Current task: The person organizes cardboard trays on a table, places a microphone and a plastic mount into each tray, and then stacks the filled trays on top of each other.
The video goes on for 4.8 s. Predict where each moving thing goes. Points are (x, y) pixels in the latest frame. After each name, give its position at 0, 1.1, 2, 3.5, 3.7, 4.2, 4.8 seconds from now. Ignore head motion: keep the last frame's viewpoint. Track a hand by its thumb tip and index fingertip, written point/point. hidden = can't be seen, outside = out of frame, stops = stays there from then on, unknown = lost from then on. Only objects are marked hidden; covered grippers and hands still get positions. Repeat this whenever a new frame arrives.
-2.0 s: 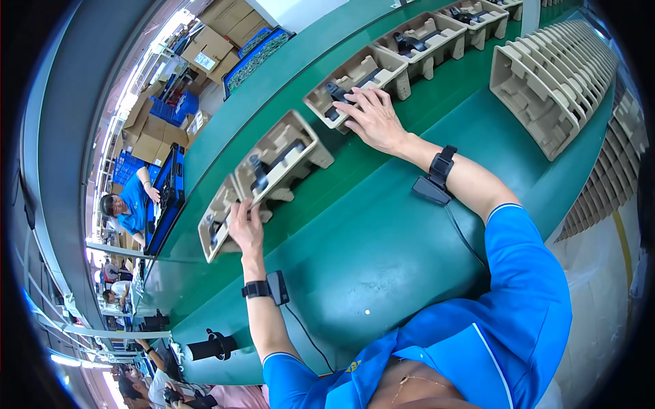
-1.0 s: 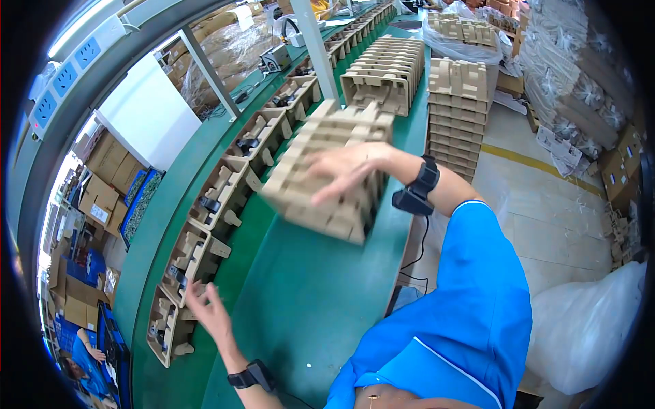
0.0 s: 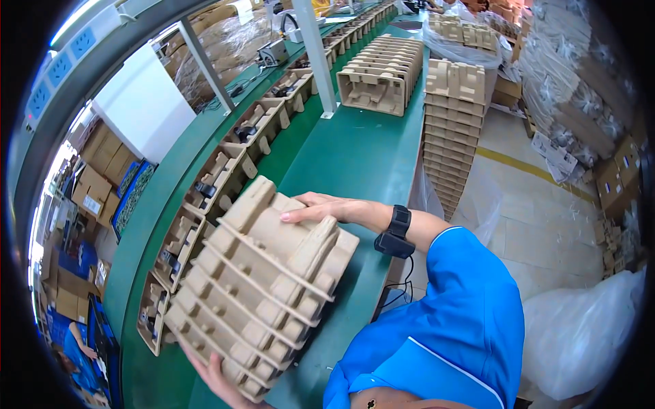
molded pulp tray: (215, 353) (227, 383) outside stops
molded pulp tray: (231, 329) (242, 346) (226, 348) (143, 359) (158, 353) (162, 385) (161, 385)
molded pulp tray: (246, 309) (257, 318) (245, 317) (169, 318) (191, 311) (179, 343) (177, 340)
molded pulp tray: (261, 288) (272, 284) (278, 273) (253, 233) (260, 225) stops
molded pulp tray: (274, 268) (283, 256) (292, 238) (306, 184) stops
molded pulp tray: (295, 240) (285, 229) (304, 208) (334, 168) stops
left hand: (217, 353)/(186, 332) (212, 386)/(186, 373) (224, 367)/(190, 355) (161, 382)/(125, 370) (175, 382)/(132, 365) outside/(156, 402) (192, 404)/(163, 397)
right hand: (284, 219)/(281, 213) (306, 183)/(298, 186) (307, 180)/(298, 184) (277, 283)/(255, 259) (257, 329)/(219, 283) (210, 346)/(184, 295) (222, 346)/(173, 292)

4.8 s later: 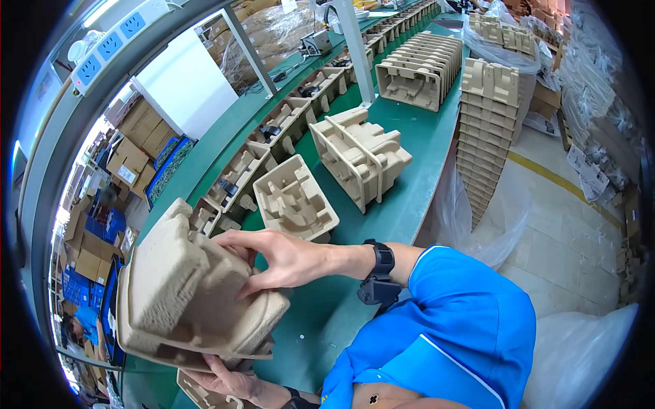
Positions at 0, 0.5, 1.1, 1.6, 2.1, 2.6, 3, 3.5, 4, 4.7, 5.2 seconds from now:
molded pulp tray: (174, 337) (152, 333) (200, 342) (214, 351) (217, 353) (223, 359) stops
molded pulp tray: (205, 284) (206, 271) (236, 303) (247, 295) (244, 308) (245, 319) stops
molded pulp tray: (295, 199) (295, 199) (295, 199) (295, 199) (283, 235) (274, 252) stops
molded pulp tray: (343, 166) (343, 166) (343, 166) (343, 166) (343, 166) (363, 142) (361, 142) (344, 182) (301, 134) (278, 136) (314, 156)
molded pulp tray: (374, 155) (374, 155) (374, 155) (374, 155) (374, 155) (364, 114) (383, 126) (371, 165) (373, 130) (359, 122) (402, 107)
left hand: (200, 357)/(173, 349) (200, 347)/(175, 345) (226, 353)/(197, 339) (285, 340)/(251, 320) (280, 354)/(253, 336) (237, 354)/(203, 334) (318, 191)/(308, 180) (333, 156)/(329, 163) (316, 122)/(306, 116) (285, 119)/(273, 114) (328, 143)/(281, 118)
right hand: (244, 298)/(208, 245) (276, 254)/(252, 215) (265, 292)/(254, 293) (320, 251)/(303, 233) (335, 255)/(330, 238) (358, 119)/(360, 103) (374, 159)/(372, 142) (391, 132)/(383, 135) (385, 142)/(392, 114) (373, 135)/(391, 102) (441, 136)/(439, 131)

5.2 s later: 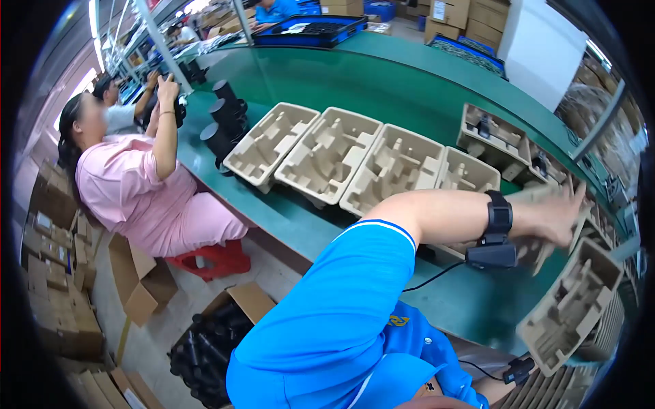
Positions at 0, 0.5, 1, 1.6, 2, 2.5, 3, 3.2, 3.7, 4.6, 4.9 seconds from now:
molded pulp tray: (270, 143) (270, 143) (270, 143) (270, 143) (270, 143) (270, 143) (270, 143) (270, 143) (270, 143) (266, 140) (259, 124)
molded pulp tray: (542, 225) (527, 231) (519, 223) stops
molded pulp tray: (571, 305) (559, 280) (557, 275) (554, 257) stops
black microphone with ring mount: (218, 145) (218, 145) (218, 145) (211, 146) (193, 173) (176, 151) (262, 141) (265, 144) (265, 144) (265, 144) (259, 123)
black microphone with ring mount: (228, 121) (228, 121) (228, 121) (228, 121) (228, 121) (215, 88) (321, 140) (329, 156) stops
black microphone with ring mount: (229, 98) (229, 98) (229, 98) (229, 98) (229, 98) (229, 98) (229, 98) (229, 98) (231, 101) (408, 180) (398, 191)
left hand: (561, 243)/(576, 188) (505, 289)/(532, 274) (494, 252)/(526, 222) (220, 136)/(193, 133) (172, 171)/(173, 164) (141, 137)/(162, 123) (292, 99)/(296, 98) (260, 88)/(261, 80) (233, 88)/(219, 84) (278, 167)/(273, 140) (260, 136)/(262, 120)
right hand: (544, 349)/(546, 347) (562, 301)/(572, 292) (560, 305)/(573, 279) (570, 164)/(570, 133) (212, 113)/(230, 84) (218, 58)/(242, 52) (342, 105)/(338, 94) (348, 114)/(347, 95) (333, 159)/(322, 120) (406, 142)/(436, 133) (430, 142)/(447, 124)

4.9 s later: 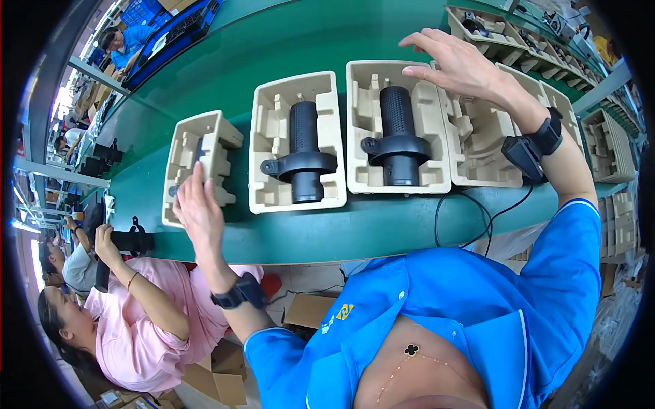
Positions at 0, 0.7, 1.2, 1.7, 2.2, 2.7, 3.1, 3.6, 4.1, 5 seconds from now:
molded pulp tray: (198, 169) (202, 96) (344, 20) (410, 19) stops
molded pulp tray: (297, 141) (297, 141) (297, 141) (303, 127) (206, 96) (250, 53) (296, 35) stops
molded pulp tray: (397, 127) (403, 32) (427, 20) (485, 31) stops
molded pulp tray: (483, 138) (483, 138) (483, 138) (483, 138) (483, 138) (483, 138) (421, 110) (258, 133) (231, 182) (231, 182)
molded pulp tray: (527, 102) (527, 102) (527, 102) (527, 102) (527, 102) (527, 102) (488, 106) (342, 110) (309, 121) (303, 133)
molded pulp tray: (564, 118) (564, 118) (564, 118) (564, 118) (566, 131) (565, 141) (535, 120) (430, 106) (409, 115) (410, 108)
black microphone with ring mount: (196, 169) (193, 102) (331, 30) (352, 23) stops
black microphone with ring mount: (303, 153) (303, 153) (303, 153) (310, 114) (204, 100) (250, 57) (287, 35) stops
black microphone with ring mount: (398, 138) (393, 33) (418, 22) (476, 27) stops
left hand: (209, 182)/(197, 163) (194, 119)/(193, 101) (313, 47)/(327, 32) (343, 150)/(349, 85) (202, 117)/(204, 101) (250, 69)/(255, 58) (355, 85)/(363, 46) (346, 200)/(347, 167) (354, 179)/(349, 129) (433, 176)/(418, 152)
right hand: (404, 68)/(405, 40) (438, 32)/(442, 29) (457, 26)/(450, 9) (568, 244)/(551, 211) (586, 129)/(584, 118) (577, 143)/(584, 138) (552, 138)/(557, 112) (456, 133)/(461, 90) (586, 125)/(601, 122) (606, 159)/(614, 156)

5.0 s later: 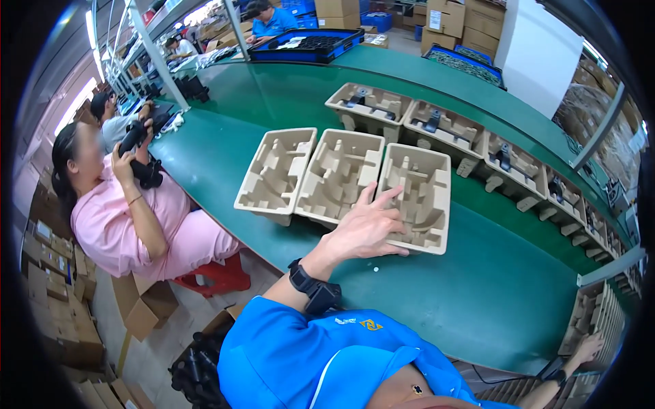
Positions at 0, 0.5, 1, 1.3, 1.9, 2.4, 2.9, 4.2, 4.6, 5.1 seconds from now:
molded pulp tray: (414, 197) (415, 196) (366, 189) stops
stack of nested pulp trays: (596, 325) (570, 306) (558, 297) (556, 294) (553, 291) (548, 285) (530, 249) (530, 249) (565, 301) (579, 318)
molded pulp tray: hidden hidden hidden hidden hidden hidden hidden hidden (536, 265) (530, 248)
molded pulp tray: hidden hidden hidden hidden hidden hidden hidden hidden (544, 274) (526, 263)
left hand: (402, 254)/(403, 231) (402, 253)/(403, 229) (366, 249)/(373, 206) (371, 241)/(376, 209) (361, 234)/(376, 205) (359, 233)/(374, 207) (290, 211)/(279, 184) (300, 189)/(306, 156) (522, 272)/(534, 239) (525, 244)/(535, 205)
right hand: (591, 331)/(600, 330) (562, 307)/(573, 297) (552, 298)/(559, 299) (551, 295)/(556, 296) (548, 295)/(553, 295) (544, 293)/(552, 292) (492, 272)/(520, 258) (489, 232)/(505, 210) (583, 287)/(588, 285) (580, 295)/(580, 292)

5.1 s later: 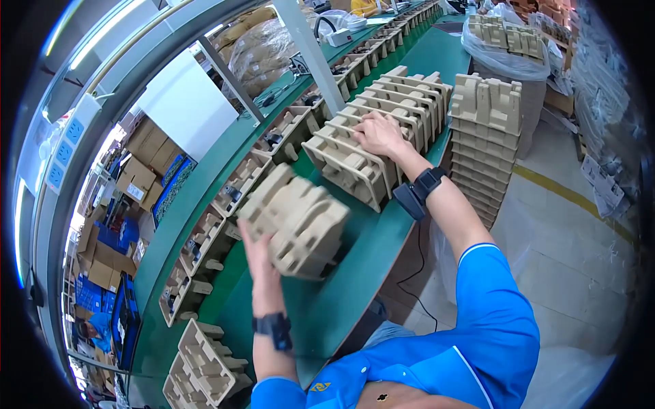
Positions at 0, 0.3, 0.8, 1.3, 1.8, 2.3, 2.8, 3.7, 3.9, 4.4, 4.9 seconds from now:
molded pulp tray: (179, 389) (179, 389) (179, 389) (179, 389) (179, 389) (179, 389) (179, 389) (179, 389) (179, 389) outside outside
molded pulp tray: (276, 227) (232, 258) (215, 284) (176, 318) (224, 330) (193, 391) stops
molded pulp tray: (304, 220) (274, 227) (278, 210) (268, 217) (279, 246) (222, 304) stops
black microphone with ring mount: hidden hidden outside outside outside outside outside (158, 390) (162, 408) (180, 408) (198, 401)
left hand: (271, 233)/(241, 213) (244, 259)/(203, 232) (228, 280)/(183, 257) (190, 325)/(151, 310) (277, 342)/(250, 310) outside outside outside/(146, 399) (166, 399)/(166, 391) outside outside
right hand: (353, 137)/(353, 135) (294, 180)/(296, 151) (276, 219)/(292, 175) (276, 197)/(289, 168) (293, 238)/(285, 223) (191, 248)/(177, 227) outside (119, 358)/(125, 350) (123, 368)/(127, 371) (141, 375)/(150, 382) (171, 366)/(167, 355)

